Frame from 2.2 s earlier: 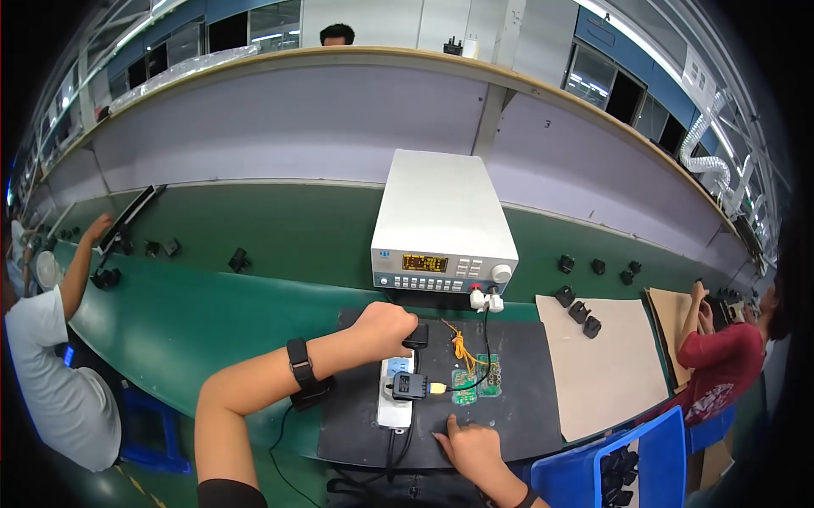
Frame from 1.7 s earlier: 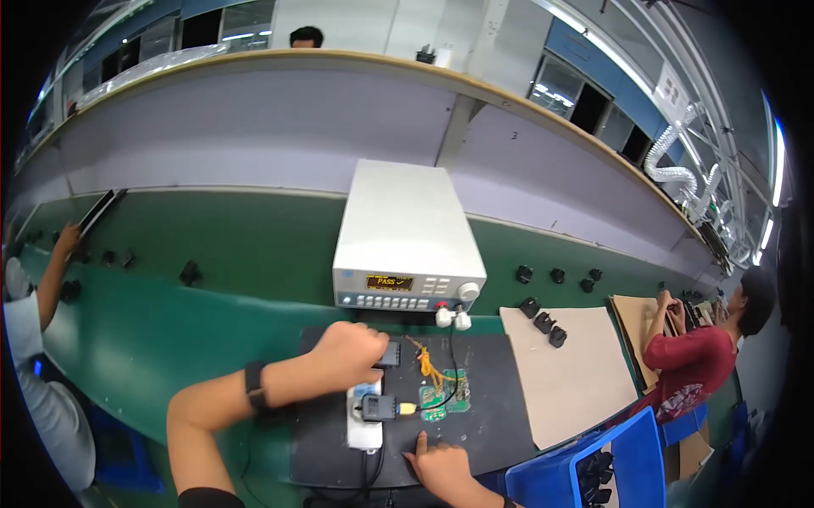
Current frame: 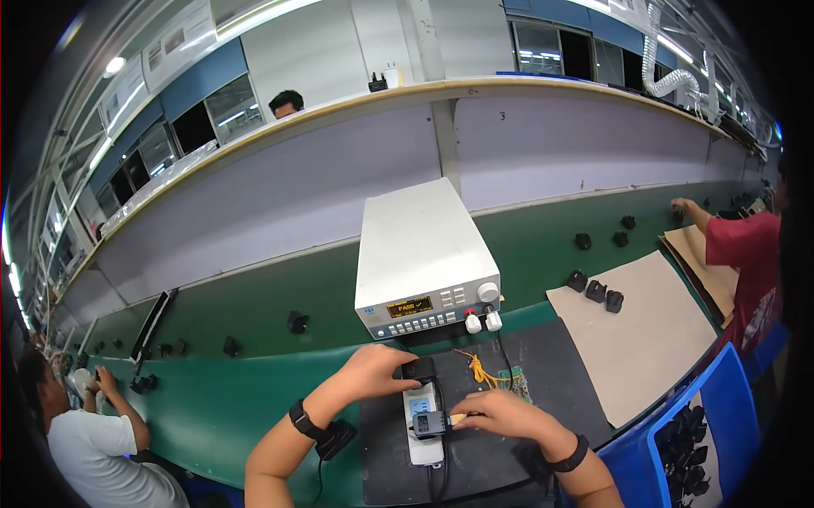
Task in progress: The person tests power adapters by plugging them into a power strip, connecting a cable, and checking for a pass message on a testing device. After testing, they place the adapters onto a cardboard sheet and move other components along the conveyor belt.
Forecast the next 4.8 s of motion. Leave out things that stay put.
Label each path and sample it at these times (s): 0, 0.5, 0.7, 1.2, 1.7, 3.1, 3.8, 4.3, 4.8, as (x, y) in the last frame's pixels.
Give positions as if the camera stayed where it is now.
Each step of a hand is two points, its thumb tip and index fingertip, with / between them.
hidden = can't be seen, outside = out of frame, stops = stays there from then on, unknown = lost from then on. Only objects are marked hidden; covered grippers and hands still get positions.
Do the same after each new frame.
black power adapter: (429, 424) (429, 424) (429, 424) (428, 421) (304, 328) (252, 334) stops
black power adapter: (576, 281) (576, 281) (576, 281) (576, 281) hidden (419, 419) (422, 422) (424, 422) (429, 422)
test cable with yellow USB plug: (458, 419) (445, 373) (445, 372) (440, 372) (440, 372) (447, 370) (456, 420) (447, 420) (457, 416)
left hand: (415, 385)/(417, 361) (416, 389)/(415, 363) (417, 390)/(417, 363) (426, 439)/(417, 411) (317, 340)/(295, 313) (428, 437)/(424, 405) (426, 441)/(422, 409) (427, 440)/(425, 407) (418, 388)/(411, 354)
right hand: (462, 428)/(455, 415) (445, 378)/(441, 367) (441, 379)/(438, 367) (469, 446)/(476, 435) (567, 281)/(568, 272) (448, 375)/(448, 365) (454, 427)/(451, 415) (448, 426)/(443, 411) (459, 475)/(470, 447)

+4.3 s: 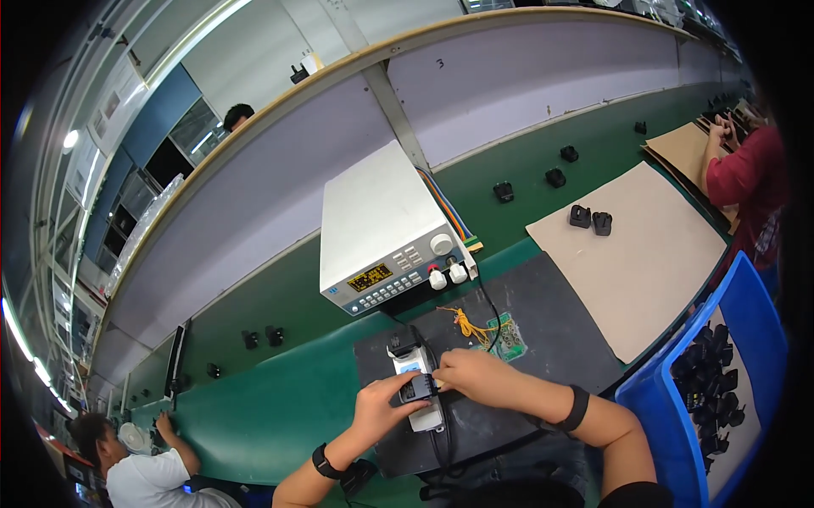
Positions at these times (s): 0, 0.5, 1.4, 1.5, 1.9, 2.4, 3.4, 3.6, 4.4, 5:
black power adapter: (402, 340) (400, 340) (370, 353) (332, 335) (254, 347) stops
black power adapter: (417, 389) (416, 388) (416, 388) (416, 388) (416, 388) (416, 388) (416, 388) (416, 388) (419, 386) (296, 316)
black power adapter: (504, 192) (504, 192) (504, 192) (504, 192) (480, 212) (418, 342) (405, 338) stops
black power adapter: (556, 178) (556, 178) (556, 178) (556, 178) (556, 178) (556, 178) (556, 178) (556, 178) (556, 178) (502, 198)
test cable with yellow USB plug: (439, 382) (440, 379) (440, 379) (440, 379) (440, 379) (440, 379) (433, 330) (434, 331) (426, 331) (426, 331)
left hand: (428, 405)/(419, 373) (409, 355)/(396, 323) (393, 371)/(377, 343) (353, 351)/(336, 335) (323, 326)/(291, 299) (424, 364)/(409, 315) (405, 357)/(413, 326) (403, 358)/(411, 326) (417, 407)/(411, 370) (307, 329)/(291, 320)
right hand: (446, 388)/(438, 374) (471, 435)/(478, 405) (483, 436)/(495, 408) (505, 370)/(510, 363) (484, 224)/(475, 199) (431, 333)/(415, 320) (440, 332)/(438, 326) (439, 335)/(436, 327) (506, 250)/(504, 234) (511, 240)/(505, 212)

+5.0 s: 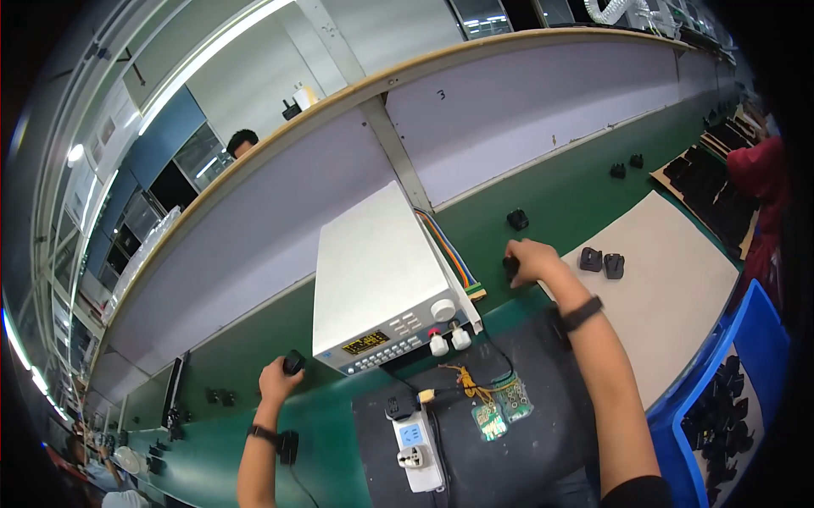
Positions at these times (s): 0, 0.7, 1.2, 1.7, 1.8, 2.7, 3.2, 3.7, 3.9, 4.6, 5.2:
black power adapter: (293, 363) (242, 402) stops
black power adapter: (401, 405) (401, 405) (401, 405) (401, 405) (401, 405) (324, 392) (280, 385) stops
black power adapter: (511, 267) (381, 464) (415, 457) (418, 454) (423, 451) (415, 453) stops
black power adapter: (518, 220) (518, 220) (518, 220) (518, 220) (518, 220) (476, 243) (513, 333) (377, 402) (390, 400) (401, 402) (400, 404)
test cable with yellow USB plug: (426, 395) (428, 392) (460, 422) (443, 447) (444, 444) (441, 447) (441, 447) (441, 447) (447, 445) (434, 393) (424, 394)
left hand: (304, 377)/(288, 367) (400, 461)/(395, 425) (414, 466)/(409, 437) (413, 469)/(407, 440) (415, 469)/(410, 438) (334, 408)/(317, 389) (317, 386)/(291, 356) (394, 411)/(386, 375) (400, 409)/(397, 380) (406, 418)/(403, 388) (413, 462)/(405, 422)
right hand: (517, 289)/(510, 259) (431, 403)/(422, 384) (473, 421)/(465, 410) (451, 453)/(445, 442) (452, 452)/(444, 440) (479, 251)/(472, 230) (497, 350)/(497, 329) (438, 425)/(429, 400) (454, 453)/(450, 437) (437, 395)/(433, 384) (482, 402)/(480, 382)

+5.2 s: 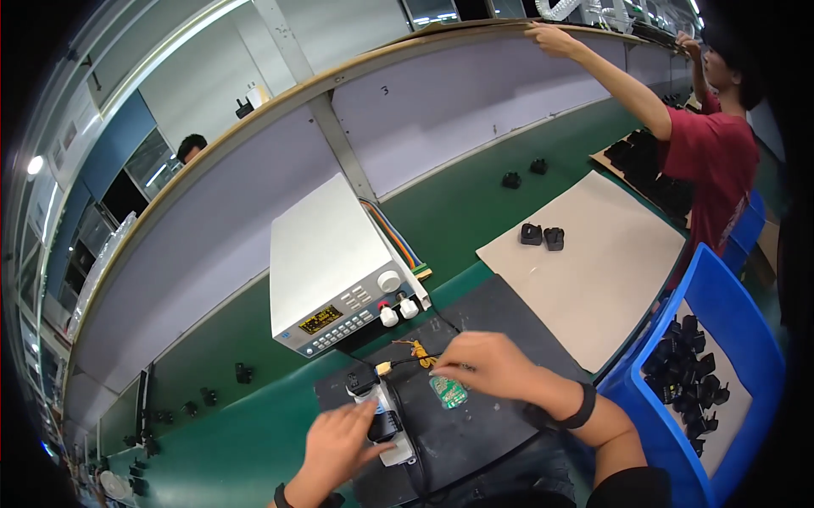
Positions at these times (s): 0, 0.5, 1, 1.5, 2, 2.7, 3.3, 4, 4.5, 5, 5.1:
black power adapter: (383, 427) (301, 393) (242, 376) stops
black power adapter: (361, 378) (361, 378) (361, 378) (361, 378) (361, 378) (361, 378) (366, 382) (297, 349) (284, 350) (258, 350) (258, 350)
black power adapter: (532, 235) (508, 279) (466, 347) (369, 427) (385, 422) stops
black power adapter: (511, 180) (511, 180) (511, 180) (511, 180) (511, 180) (511, 180) (511, 180) (511, 180) (461, 212) (358, 375) (352, 405)
test cable with yellow USB plug: (383, 368) (383, 368) (383, 368) (389, 369) (399, 359) (414, 417) stops
left hand: (385, 439)/(370, 398) (317, 407)/(296, 387) (289, 369)/(272, 348) (377, 440)/(367, 409) (389, 439)/(376, 413) (386, 442)/(373, 417) (373, 402)/(356, 368) (308, 361)/(295, 347) (302, 398)/(290, 364) (385, 406)/(391, 373) (385, 409)/(388, 372)
right hand: (443, 371)/(438, 352) (530, 237)/(525, 224) (471, 320)/(453, 331) (388, 384)/(389, 380) (407, 362)/(408, 357) (424, 421)/(423, 413) (443, 448)/(456, 436) (472, 246)/(492, 233) (465, 226)/(464, 205) (429, 353)/(413, 344) (414, 374)/(394, 380)

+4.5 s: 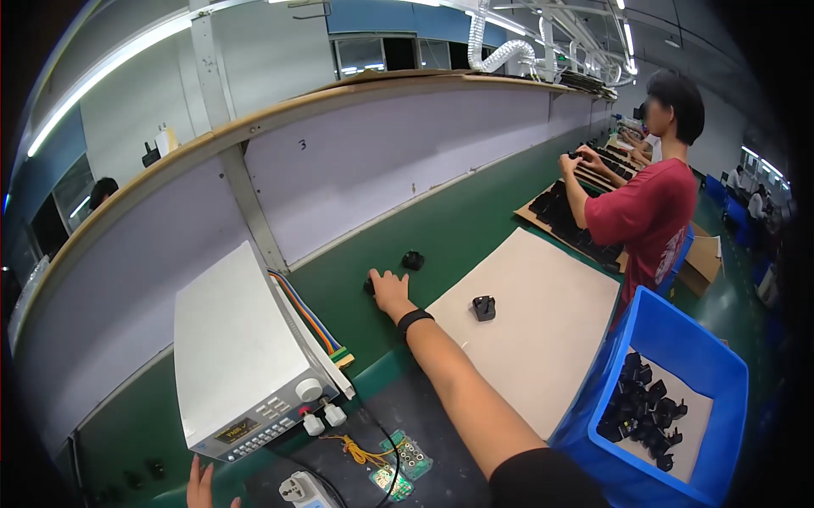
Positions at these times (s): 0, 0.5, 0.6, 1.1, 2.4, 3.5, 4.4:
black power adapter: (198, 451) (172, 470) stops
black power adapter: (371, 286) (338, 483) (332, 507) (291, 479) stops
black power adapter: (412, 260) (412, 260) (412, 260) (412, 260) (377, 284) outside outside
test cable with yellow USB plug: outside outside outside outside (317, 471) hidden (368, 507)
left hand: (231, 500)/(209, 467) outside/(325, 491) outside/(321, 490) (298, 489)/(279, 462) outside outside/(320, 487) outside
right hand: (374, 296)/(372, 273) (360, 461)/(339, 449) (349, 482)/(327, 486) outside/(357, 502) (376, 312)/(376, 293) (330, 453)/(305, 483) outside/(363, 500)

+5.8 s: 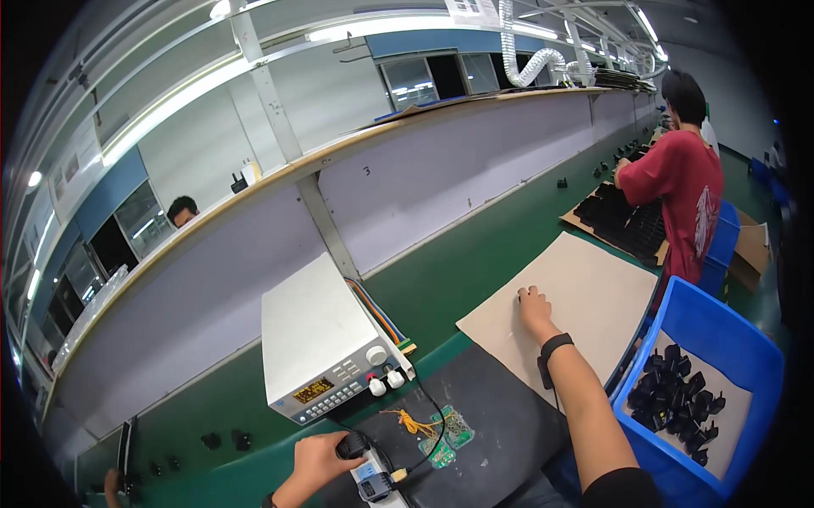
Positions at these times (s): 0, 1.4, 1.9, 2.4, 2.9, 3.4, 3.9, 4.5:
black power adapter: (352, 446) (246, 431) stops
black power adapter: (375, 486) (375, 486) (375, 486) (375, 486) (375, 486) (375, 486) (385, 485) (270, 414)
black power adapter: (525, 295) (350, 453) (353, 436) (354, 436) (356, 441) (364, 435) stops
test cable with yellow USB plug: (399, 475) (399, 475) (404, 470) (396, 431) (382, 434) (384, 426) (390, 419) (390, 419)
left hand: (367, 462)/(350, 439) (359, 469)/(348, 434) (356, 453)/(352, 424) (354, 455)/(353, 426) (356, 459)/(352, 432) (364, 452)/(358, 423) (405, 488)/(384, 463) (291, 417)/(281, 412)
right hand: (524, 304)/(521, 295) (355, 418)/(352, 449) (417, 475)/(407, 463) (408, 433)/(403, 424) (392, 436)/(388, 429) (392, 427)/(382, 422) (448, 501)/(445, 473) (454, 499)/(453, 464)

